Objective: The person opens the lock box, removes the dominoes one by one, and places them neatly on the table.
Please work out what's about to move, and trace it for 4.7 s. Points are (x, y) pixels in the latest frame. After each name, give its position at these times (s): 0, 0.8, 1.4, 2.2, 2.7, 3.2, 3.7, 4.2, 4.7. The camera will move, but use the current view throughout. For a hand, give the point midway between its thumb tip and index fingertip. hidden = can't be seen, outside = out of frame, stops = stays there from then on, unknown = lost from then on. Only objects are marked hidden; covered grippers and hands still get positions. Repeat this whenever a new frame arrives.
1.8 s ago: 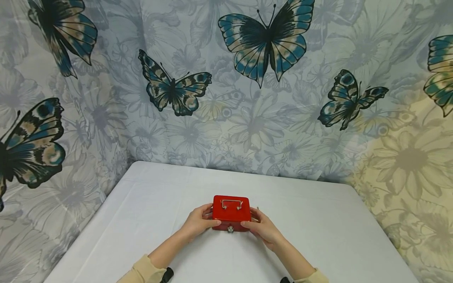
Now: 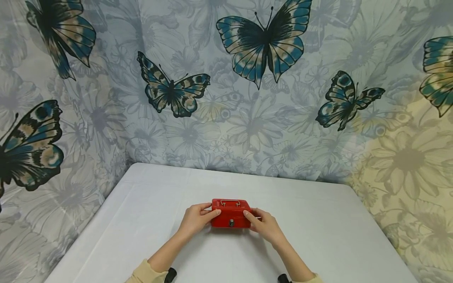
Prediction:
right hand: (251, 212) (252, 204) (250, 204) (250, 204) (250, 204) (252, 204) (266, 209) (269, 216) (267, 216)

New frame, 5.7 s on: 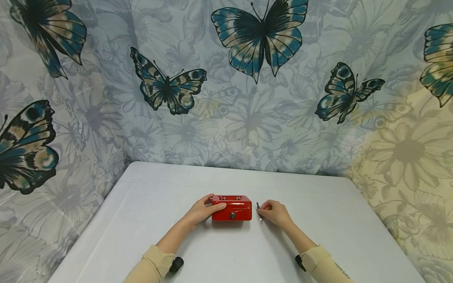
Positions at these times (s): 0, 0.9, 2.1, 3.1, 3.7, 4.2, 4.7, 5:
small silver keys on a ring: (259, 211) (261, 211) (253, 219) (237, 222) (235, 222) (232, 219) stops
right hand: (267, 212) (268, 211) (261, 219) (247, 225) (245, 224) (241, 221) (240, 218) (239, 217)

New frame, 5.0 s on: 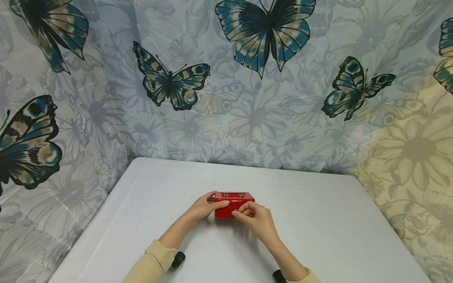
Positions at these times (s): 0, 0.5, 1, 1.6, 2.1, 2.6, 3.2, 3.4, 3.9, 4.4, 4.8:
red metal lock box: (235, 205) (235, 205) (235, 205) (235, 205) (235, 205) (234, 206) (235, 208) (235, 208) (234, 212) (234, 214) (234, 217)
small silver keys on a ring: (235, 215) (236, 214) (237, 214) (237, 214) (235, 214) (236, 229) stops
right hand: (243, 215) (242, 216) (242, 217) (243, 218) (243, 219) (258, 202) (259, 205) (259, 206) (258, 211) (258, 214) (257, 218)

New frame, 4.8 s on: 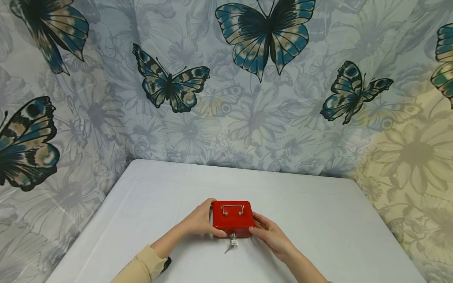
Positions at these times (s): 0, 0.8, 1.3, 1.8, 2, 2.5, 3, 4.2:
right hand: (256, 221) (253, 219) (251, 215) (249, 218) (249, 218) (249, 218) (249, 218) (251, 203)

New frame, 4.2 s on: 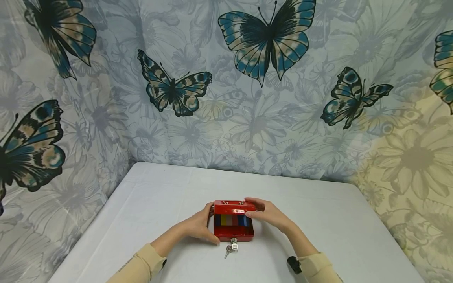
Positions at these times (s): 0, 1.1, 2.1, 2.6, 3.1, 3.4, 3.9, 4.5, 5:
right hand: (251, 206) (255, 194) (256, 192) (258, 192) (263, 201) (258, 204) (244, 208) (231, 218) (227, 222)

